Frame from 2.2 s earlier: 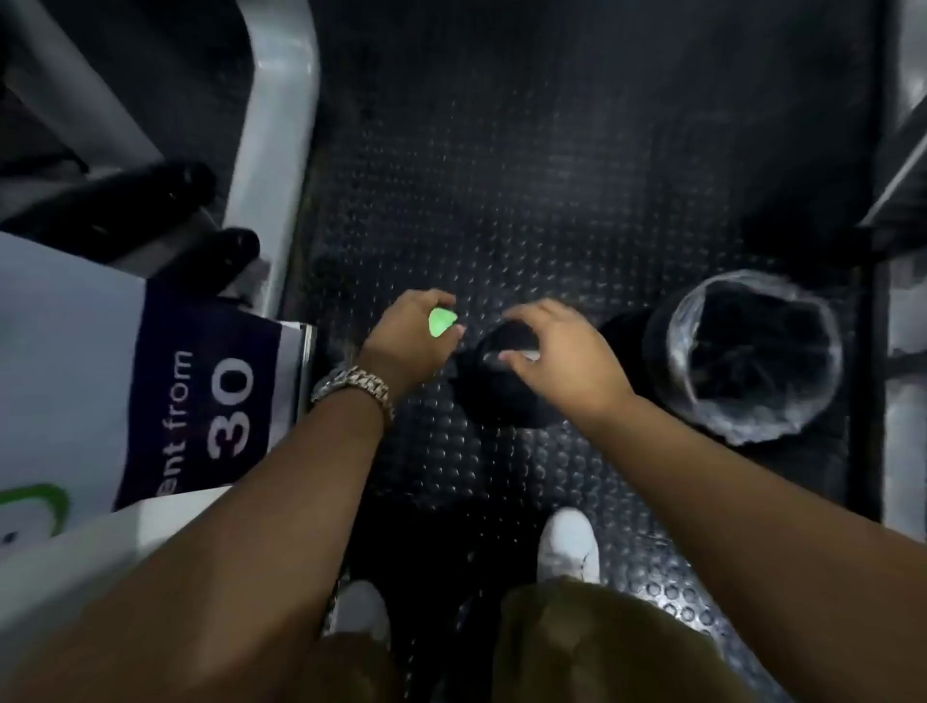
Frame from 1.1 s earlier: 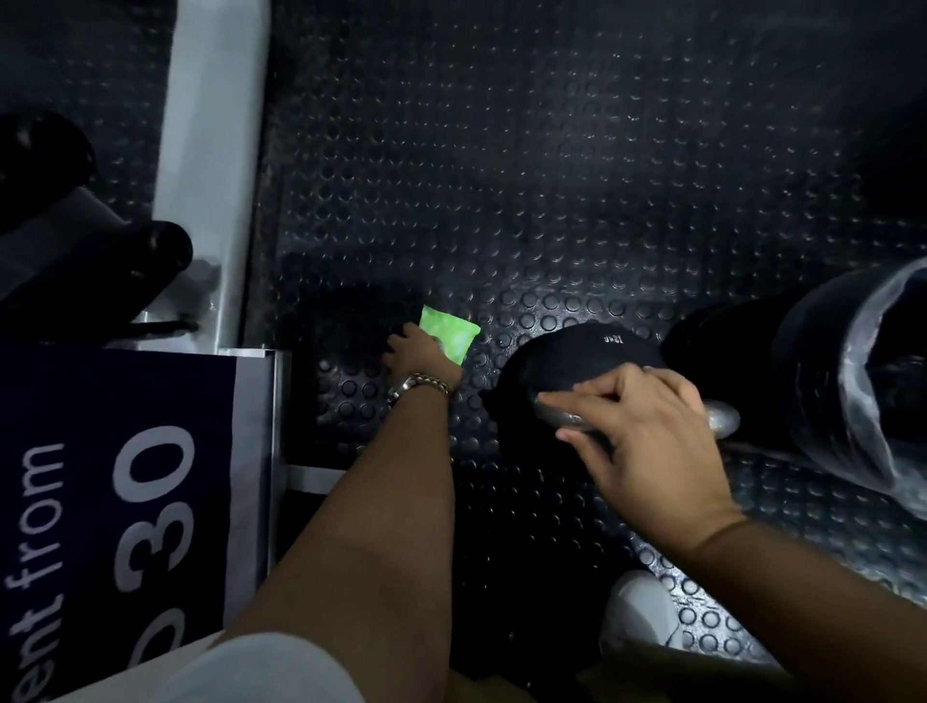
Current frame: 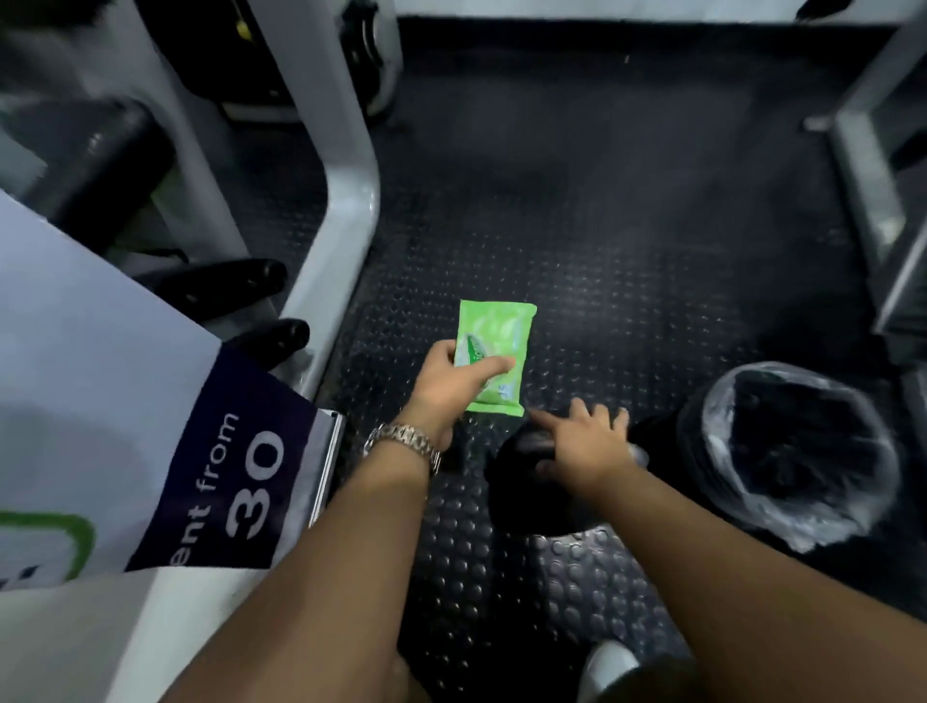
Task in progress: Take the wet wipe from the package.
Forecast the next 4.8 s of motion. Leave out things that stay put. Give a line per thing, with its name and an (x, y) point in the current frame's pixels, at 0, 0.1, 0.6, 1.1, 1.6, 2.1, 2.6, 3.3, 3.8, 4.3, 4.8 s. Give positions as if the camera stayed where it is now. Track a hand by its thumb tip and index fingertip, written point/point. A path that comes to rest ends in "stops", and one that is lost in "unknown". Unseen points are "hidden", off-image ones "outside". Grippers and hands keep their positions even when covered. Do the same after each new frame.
green wet wipe package: (494, 357) (512, 374) hidden outside (634, 379) (673, 421) (727, 419) (673, 381) (697, 397) (668, 388) (672, 402)
white wet wipe: hidden hidden hidden hidden hidden (641, 361) (689, 368) (643, 355) (673, 345) (676, 345) (747, 310)
left hand: (513, 364)/(479, 350) (542, 370)/(495, 354) (683, 605)/(616, 506) (605, 528)/(639, 441) (572, 344)/(564, 328) (599, 365)/(587, 333) (631, 374)/(626, 331) (606, 355)/(582, 295) (612, 361)/(592, 308) (599, 355)/(572, 303) (574, 355)/(579, 324)
right hand: (534, 455)/(528, 408) (536, 438)/(541, 374) (885, 562)/(801, 487) (667, 456)/(727, 404) (589, 369)/(603, 366) (663, 356)/(674, 353) (720, 327)/(728, 338) (632, 378)/(646, 362) (706, 332)/(682, 337) (662, 346)/(672, 354) (738, 312)/(780, 249)

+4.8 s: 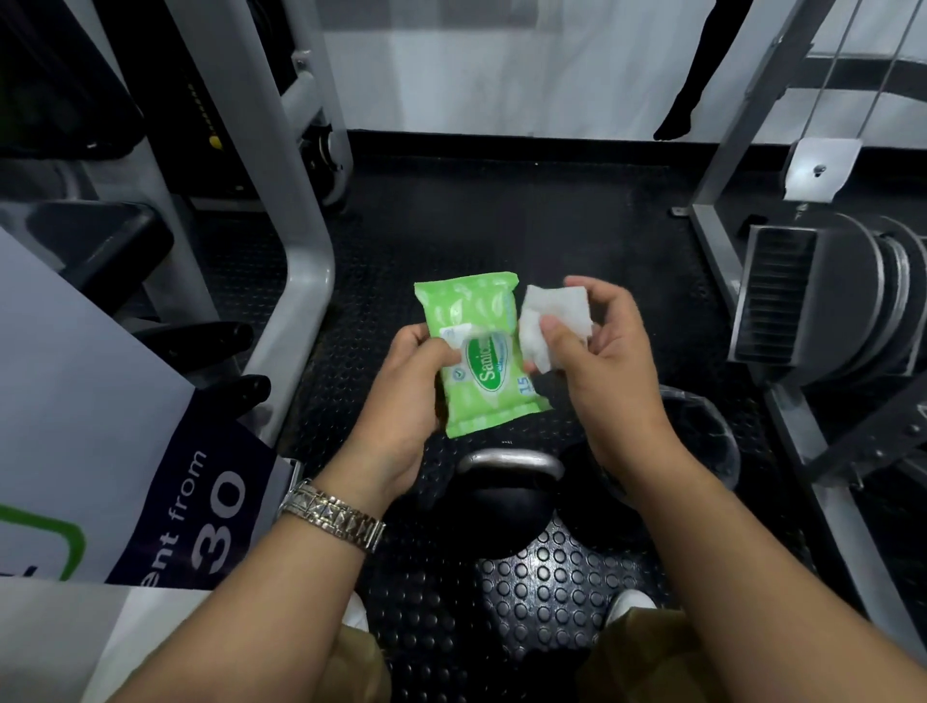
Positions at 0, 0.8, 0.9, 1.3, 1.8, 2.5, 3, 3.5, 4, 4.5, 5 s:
green wet wipe package: (481, 352) (488, 370) (487, 371) (492, 373) (518, 371) (516, 375) (444, 390) (417, 403) (395, 446) (398, 488) (408, 491)
white wet wipe: (553, 322) (542, 382) (540, 395) hidden hidden hidden hidden (353, 391) (328, 419) (329, 443) (324, 439)
left hand: (458, 353)/(465, 338) (489, 340)/(484, 339) (493, 342)/(486, 341) (485, 337)/(488, 344) (526, 408)/(509, 343) (523, 415)/(514, 350) (418, 392)/(429, 380) (362, 401)/(359, 405) (325, 419)/(321, 422) (331, 440)/(326, 440) (326, 437)/(320, 443)
right hand: (547, 323)/(565, 287) (519, 323)/(486, 340) (504, 342)/(489, 344) (485, 380)/(483, 356) (514, 339)/(499, 347) (511, 340)/(496, 347) (442, 351)/(411, 371) (412, 368)/(386, 388) (396, 432)/(405, 443) (397, 479)/(409, 474) (411, 478)/(414, 472)

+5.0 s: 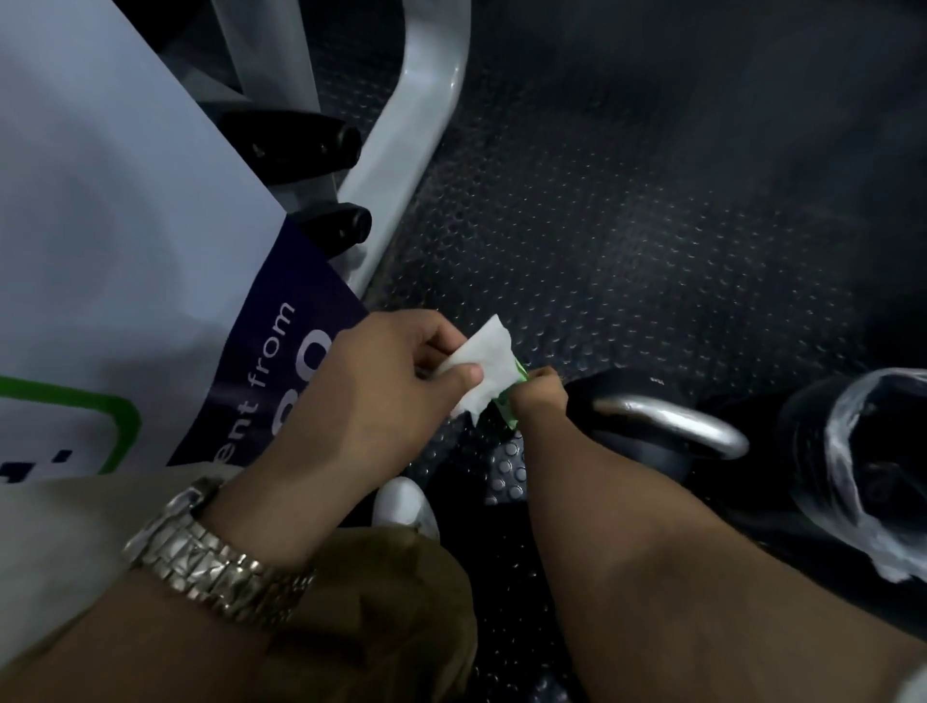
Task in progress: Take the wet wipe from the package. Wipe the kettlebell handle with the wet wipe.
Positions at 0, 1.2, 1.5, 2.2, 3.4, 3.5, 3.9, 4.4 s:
white wet wipe: (481, 365) (502, 324) (630, 257) outside (868, 261) (890, 239) (887, 226) (849, 295)
left hand: (484, 364)/(474, 370) (505, 324)/(495, 322) (631, 269)/(610, 263) (893, 322)/(852, 295) (906, 226)/(869, 258) outside/(881, 250) (863, 182)/(830, 219) (874, 256)/(820, 273)
right hand: (523, 388)/(526, 381) (527, 345)/(533, 331) (631, 239)/(626, 222) outside (879, 261)/(887, 243) (899, 242)/(904, 232) outside/(922, 225) (910, 239)/(894, 230)

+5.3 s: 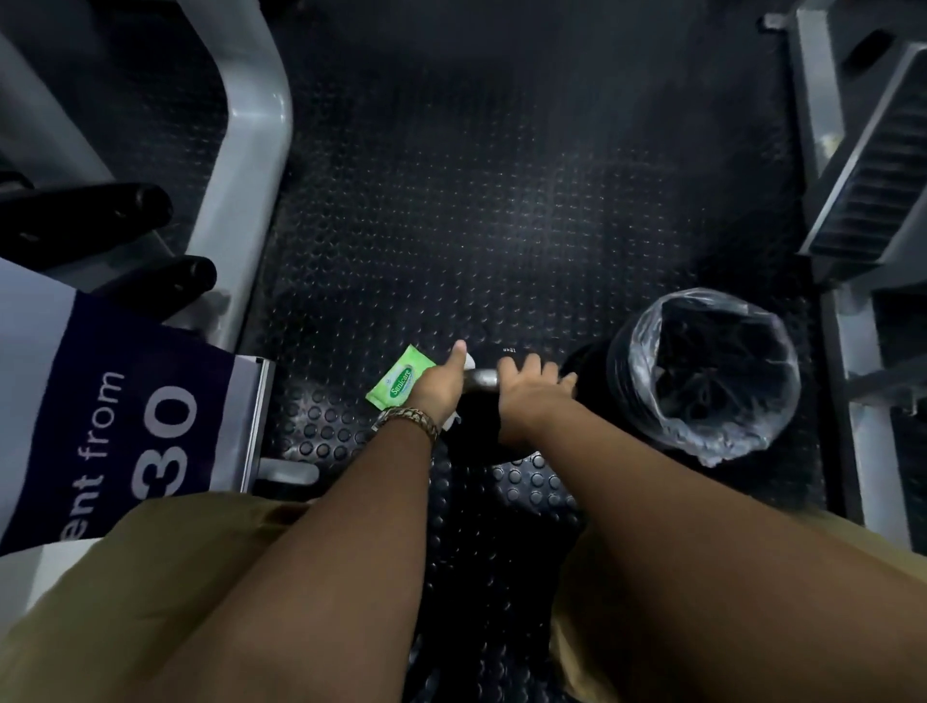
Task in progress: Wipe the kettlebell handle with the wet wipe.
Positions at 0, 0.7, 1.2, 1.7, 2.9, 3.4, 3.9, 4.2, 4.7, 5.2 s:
left hand: (461, 341)/(467, 379) (456, 340)/(477, 366) (466, 327)/(466, 368) (484, 304)/(471, 388) (478, 310)/(463, 399) (475, 330)/(479, 377) (466, 329)/(482, 381) (472, 310)/(465, 377) (473, 310)/(477, 391) (485, 291)/(477, 368)
right hand: (493, 443)/(506, 375) (510, 454)/(510, 376) (509, 456)/(509, 370) (510, 457)/(507, 370) (504, 457)/(507, 373) (500, 456)/(506, 375) (498, 456)/(505, 376) (505, 458)/(509, 373) stops

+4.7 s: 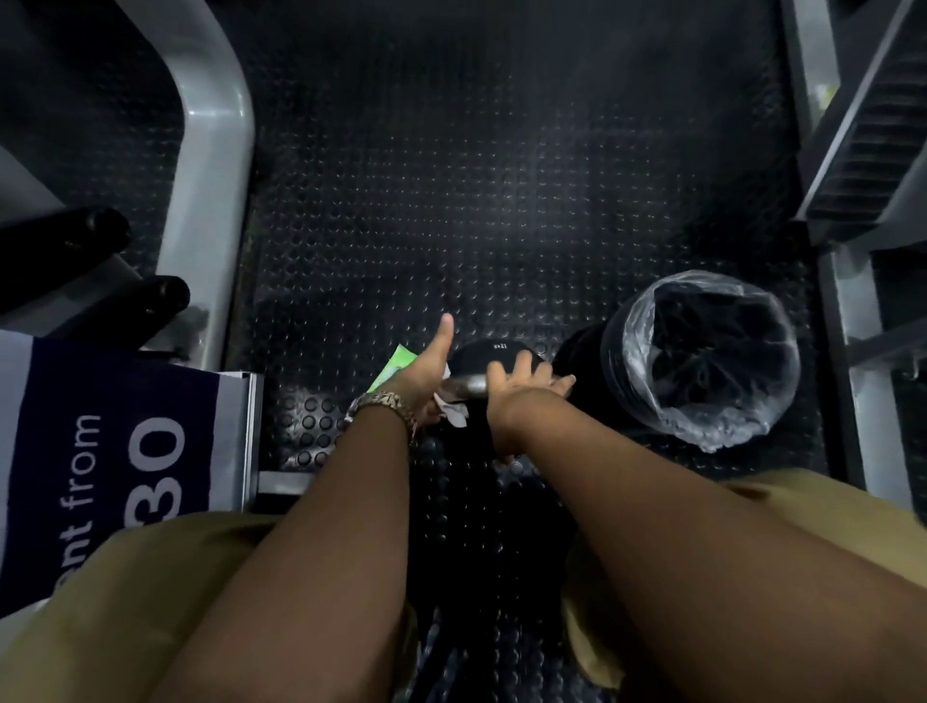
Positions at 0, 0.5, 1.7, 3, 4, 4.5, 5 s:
white wet wipe: (450, 401) (449, 395) (448, 409) (441, 390) stops
left hand: (457, 315)/(470, 393) (468, 296)/(468, 372) (470, 323)/(460, 385) (484, 308)/(463, 397) (498, 340)/(468, 380) (466, 360)/(459, 382) (473, 365)/(469, 382)
right hand: (509, 462)/(503, 373) (506, 466)/(501, 369) (503, 465)/(500, 372) (502, 468)/(499, 373) (496, 468)/(498, 368) stops

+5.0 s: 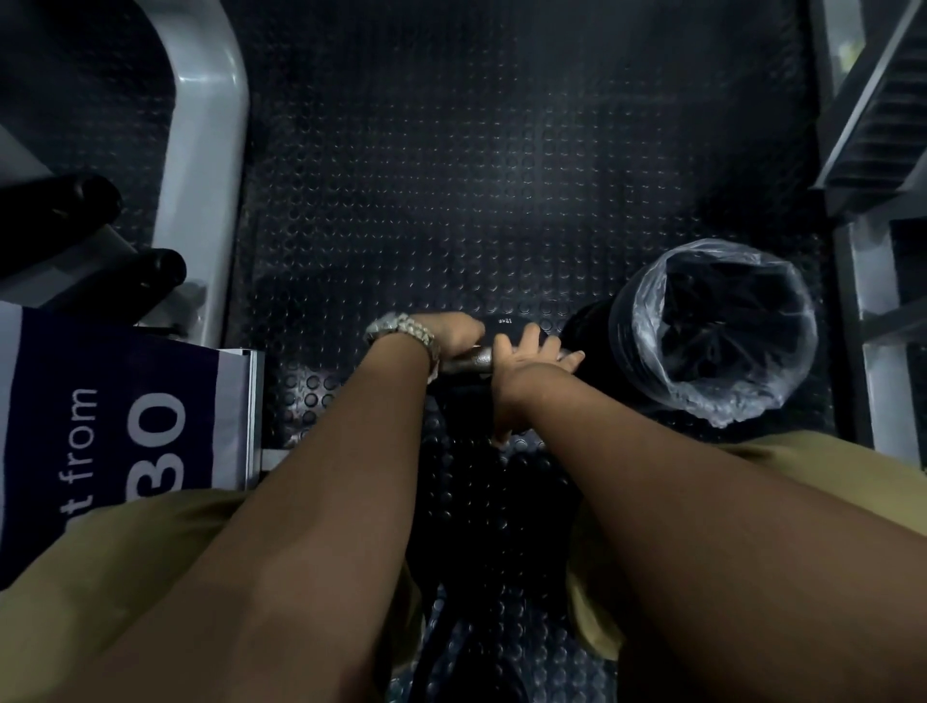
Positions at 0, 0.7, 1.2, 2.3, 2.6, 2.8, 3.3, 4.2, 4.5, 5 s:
white wet wipe: (437, 367) (445, 360) (433, 362) (451, 352) (446, 355) (442, 356) (448, 355) (458, 353) (462, 353) (455, 355)
left hand: (478, 338)/(473, 356) (488, 315)/(469, 355) (469, 323)/(460, 368) (505, 286)/(476, 355) (493, 315)/(469, 343) (499, 288)/(463, 355) (508, 294)/(471, 336) (489, 305)/(461, 343) (524, 304)/(485, 329) (528, 296)/(480, 354)

